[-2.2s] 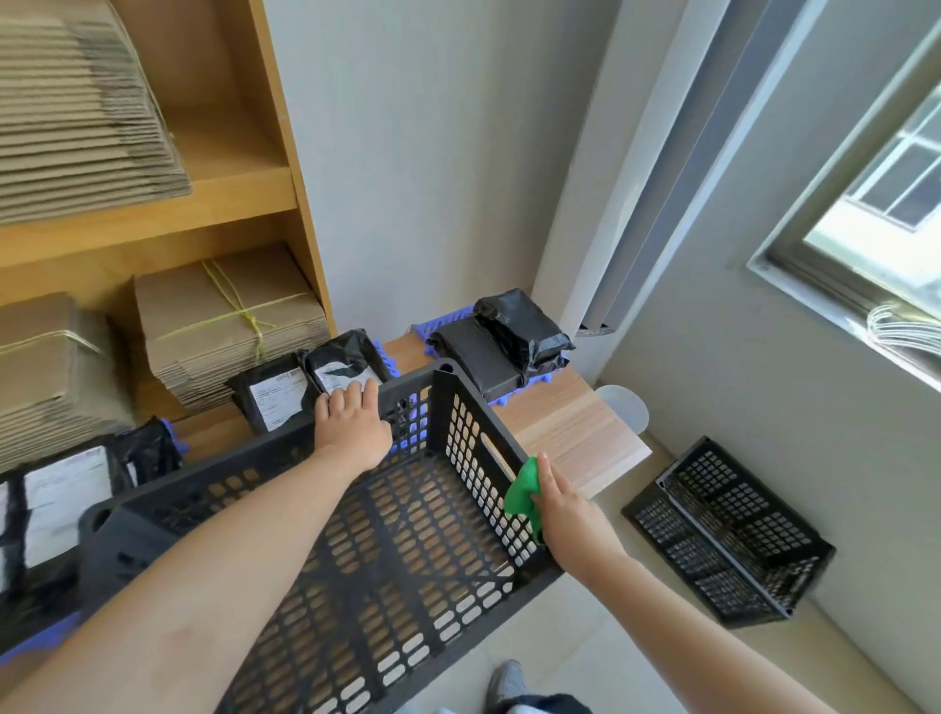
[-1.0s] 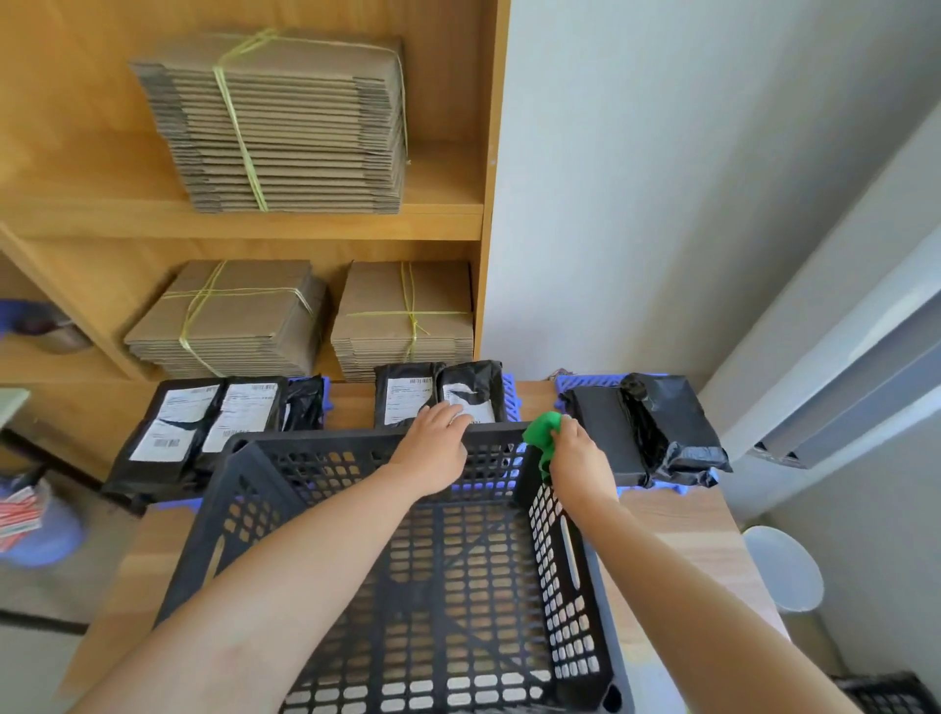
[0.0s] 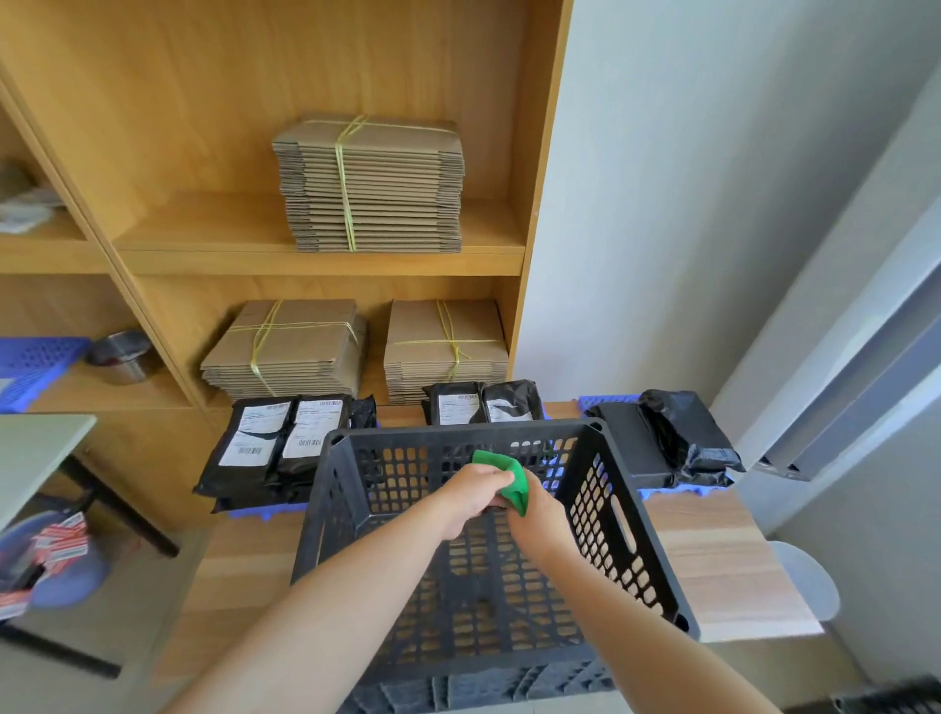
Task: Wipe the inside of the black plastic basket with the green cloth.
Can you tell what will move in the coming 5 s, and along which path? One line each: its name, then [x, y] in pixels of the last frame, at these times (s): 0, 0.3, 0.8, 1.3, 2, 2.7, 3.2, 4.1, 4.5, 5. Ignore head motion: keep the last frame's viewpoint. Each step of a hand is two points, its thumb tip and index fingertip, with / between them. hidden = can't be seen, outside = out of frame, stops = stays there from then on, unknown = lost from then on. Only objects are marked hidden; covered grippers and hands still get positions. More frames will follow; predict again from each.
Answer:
green cloth: [504, 478] [555, 496] [570, 450] [518, 446] [377, 474] [514, 459] [549, 467] [379, 477] [403, 491] [515, 481]
left hand: [511, 476]/[519, 483] [477, 464]/[488, 475] [373, 458]/[371, 423] [342, 469]/[330, 431] stops
right hand: [513, 509]/[513, 474] [572, 500]/[568, 502] [575, 450]/[573, 453] [491, 461]/[524, 437] [386, 503]/[366, 483] [549, 508]/[527, 482] [531, 500]/[555, 460] [382, 518]/[355, 480] [421, 521]/[403, 502] [538, 522]/[523, 509]

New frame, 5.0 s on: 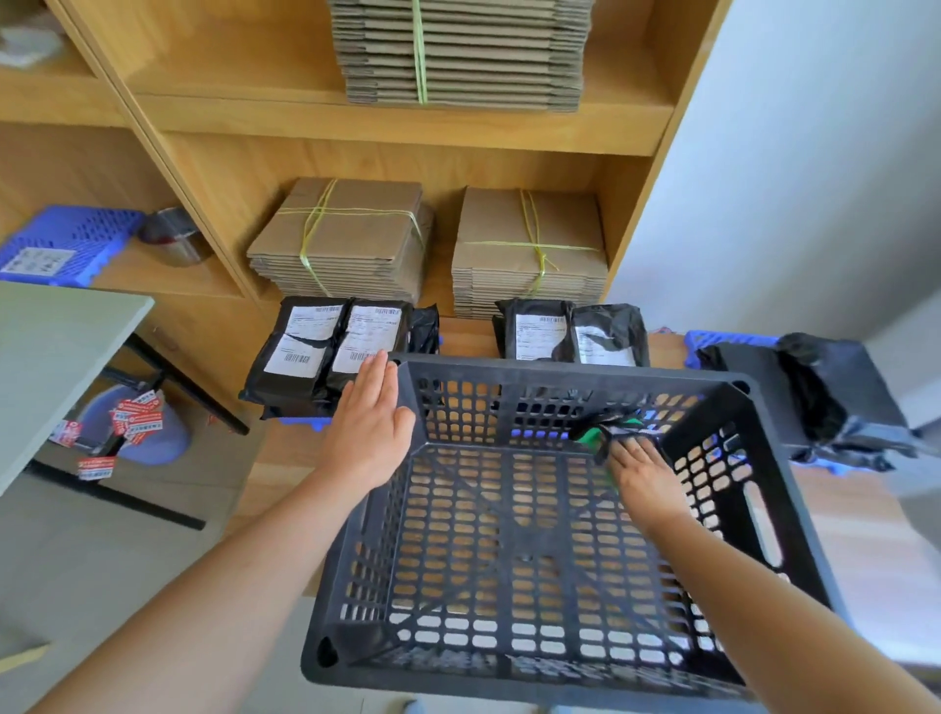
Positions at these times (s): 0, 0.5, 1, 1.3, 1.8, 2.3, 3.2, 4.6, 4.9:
black plastic basket: [551, 530] [555, 531] [557, 516] [541, 506] [549, 522] [552, 530] [544, 530] [567, 527] [566, 530]
green cloth: [606, 434] [628, 446] [455, 439] [443, 443] [549, 456] [676, 443] [723, 399] hidden [655, 389]
right hand: [631, 490]/[611, 467] [605, 455]/[631, 447] [452, 473]/[462, 428] [445, 476]/[417, 443] [561, 482]/[550, 462] [676, 479]/[674, 470] [726, 445]/[720, 377] unknown

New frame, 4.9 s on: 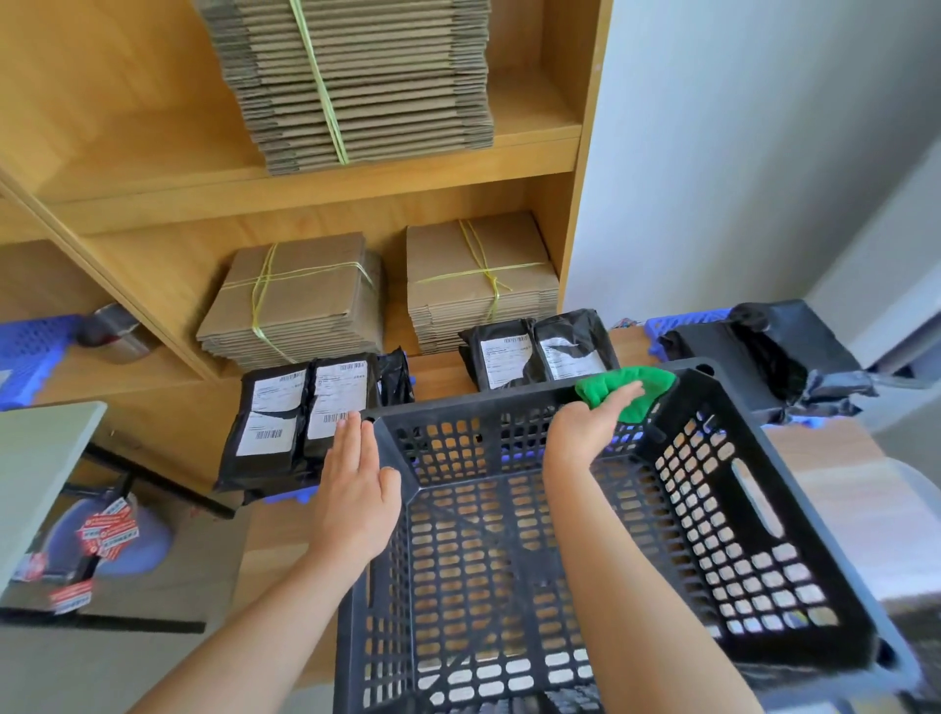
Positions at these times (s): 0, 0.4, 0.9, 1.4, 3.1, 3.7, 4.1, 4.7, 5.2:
green cloth: [626, 390] [591, 416] [560, 463] [562, 434] [502, 463] [461, 428] [464, 456] [465, 484] [441, 446]
right hand: [584, 418]/[644, 386] [556, 451]/[605, 414] [543, 461]/[562, 467] [552, 438]/[552, 443] [488, 461]/[490, 464] [447, 484]/[470, 414] [456, 509]/[464, 444] [451, 509]/[464, 483] [416, 477]/[454, 435]

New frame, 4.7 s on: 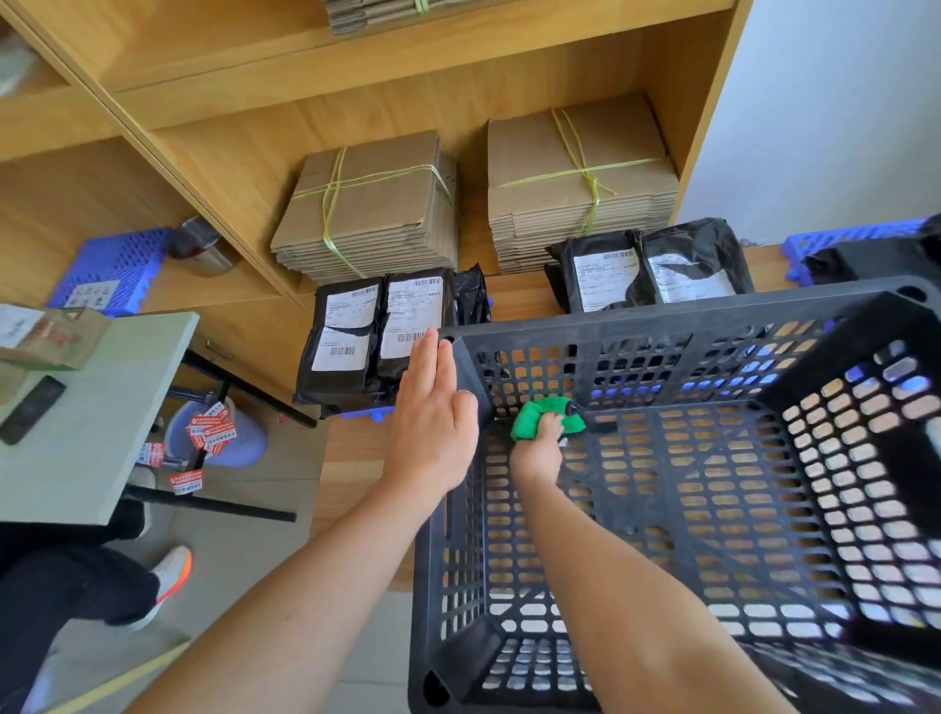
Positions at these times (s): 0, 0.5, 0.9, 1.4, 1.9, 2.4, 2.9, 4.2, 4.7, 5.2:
black plastic basket: [684, 501] [698, 509] [700, 511] [670, 495] [682, 484] [691, 484] [694, 494] [688, 486] [690, 492] [674, 487]
green cloth: [547, 418] [528, 375] [493, 364] [498, 433] [489, 438] [477, 410] [457, 373] [474, 434] [464, 465] [487, 466]
left hand: [454, 385]/[441, 335] [451, 383]/[441, 334] [449, 383]/[438, 333] [447, 387]/[439, 336] [446, 389]/[443, 334] [448, 388]/[443, 334] [457, 391]/[426, 319] [451, 388]/[440, 332] stops
right hand: [531, 443]/[546, 417] [498, 407]/[543, 363] [462, 414]/[484, 364] [506, 466]/[496, 417] [495, 456]/[485, 423] [480, 452]/[480, 405] [453, 433]/[449, 366] [475, 482]/[463, 428] [478, 515]/[462, 443] [492, 518]/[492, 454]

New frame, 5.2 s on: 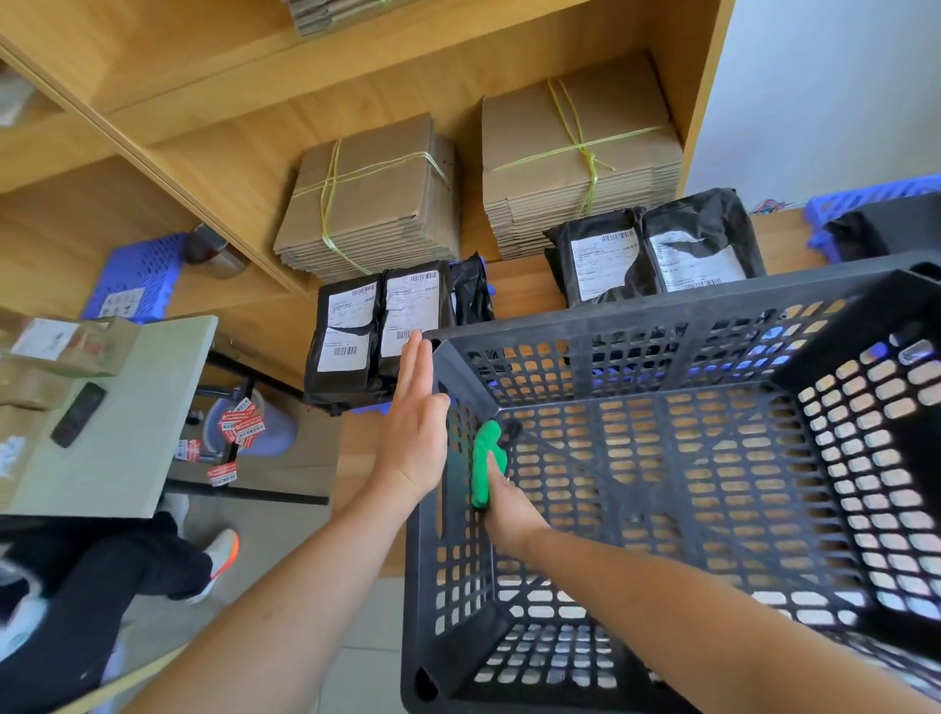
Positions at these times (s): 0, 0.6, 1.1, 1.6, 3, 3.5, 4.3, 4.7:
black plastic basket: [662, 486] [677, 503] [667, 497] [656, 494] [655, 496] [655, 504] stops
green cloth: [488, 459] [466, 471] [458, 513] [486, 498] [493, 539] [494, 552] [471, 622] [491, 618]
right hand: [494, 510]/[493, 448] [472, 525]/[453, 462] [503, 561]/[454, 485] [498, 551]/[497, 481] [551, 557]/[484, 525] [507, 576]/[490, 557] [537, 614]/[460, 602] [540, 607]/[476, 618]

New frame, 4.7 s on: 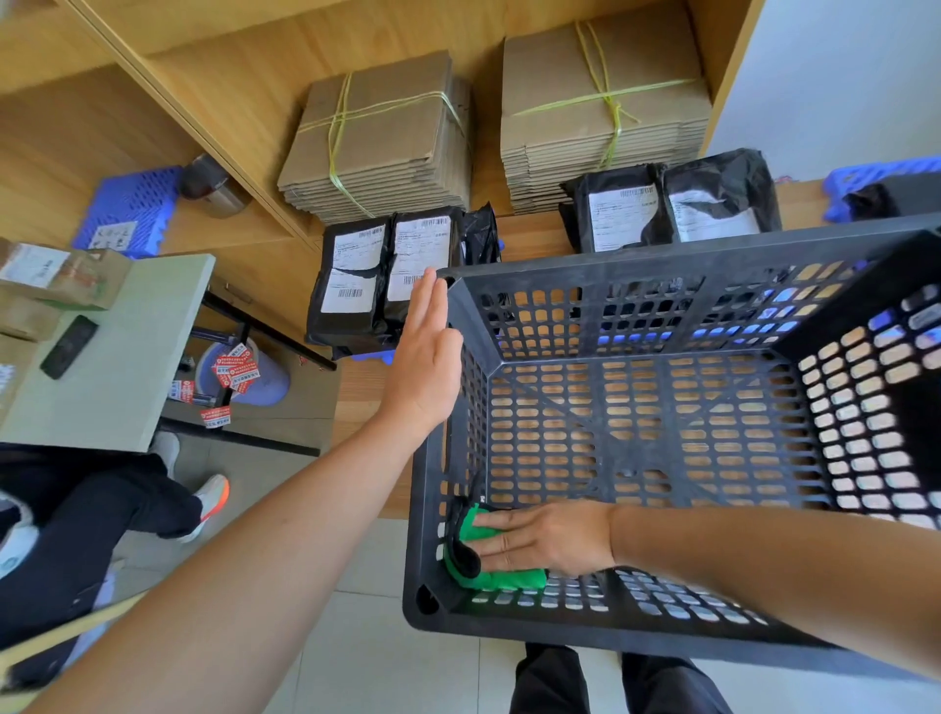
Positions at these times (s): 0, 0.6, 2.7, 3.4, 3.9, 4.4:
green cloth: [488, 551] [508, 534] [493, 521] [485, 439] [484, 362] [479, 461]
right hand: [535, 543]/[474, 549] [551, 540]/[492, 533] [507, 538]/[495, 528] [487, 424]/[494, 410] [476, 373]/[473, 369] [484, 497]/[477, 487]

